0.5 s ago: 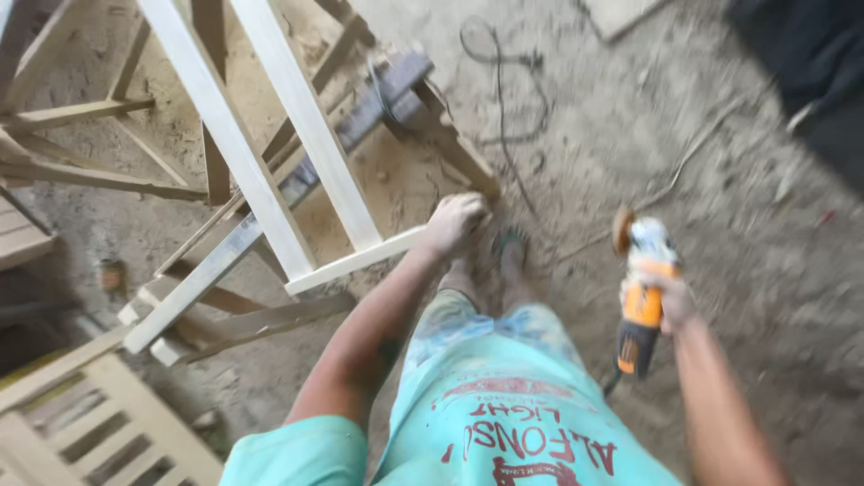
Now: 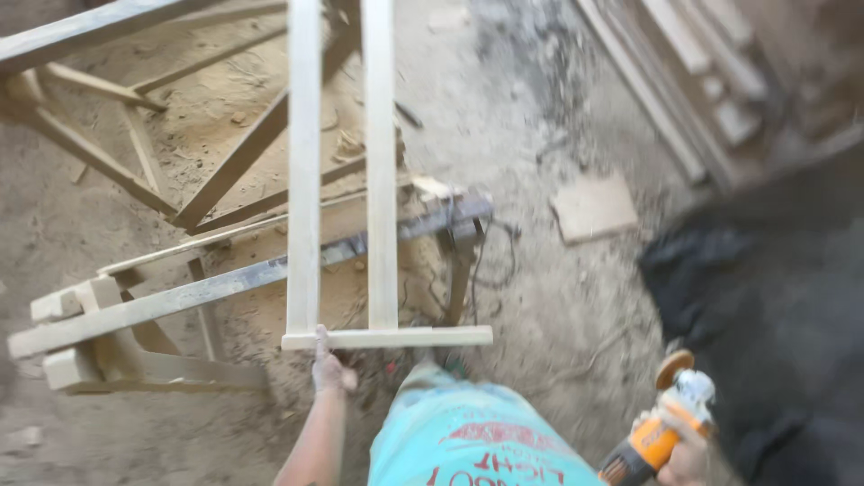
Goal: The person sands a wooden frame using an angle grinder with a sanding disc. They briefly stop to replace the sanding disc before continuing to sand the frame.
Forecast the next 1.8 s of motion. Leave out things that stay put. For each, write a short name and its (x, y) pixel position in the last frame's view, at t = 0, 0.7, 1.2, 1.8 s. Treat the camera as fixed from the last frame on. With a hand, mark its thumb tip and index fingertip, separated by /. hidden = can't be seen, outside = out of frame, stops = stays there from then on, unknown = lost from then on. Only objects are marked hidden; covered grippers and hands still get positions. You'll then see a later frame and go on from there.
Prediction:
pale wooden frame: (344, 182) (330, 241) (318, 230) (340, 233)
orange angle grinder with sanding disc: (661, 425) (677, 257) (651, 200) (424, 294)
left hand: (317, 330)/(332, 335) (347, 360)/(349, 368) (404, 358)/(385, 375) (407, 354)/(398, 368)
right hand: (667, 409)/(663, 395) (667, 254)/(657, 244) (642, 208)/(628, 198) (448, 316)/(432, 293)

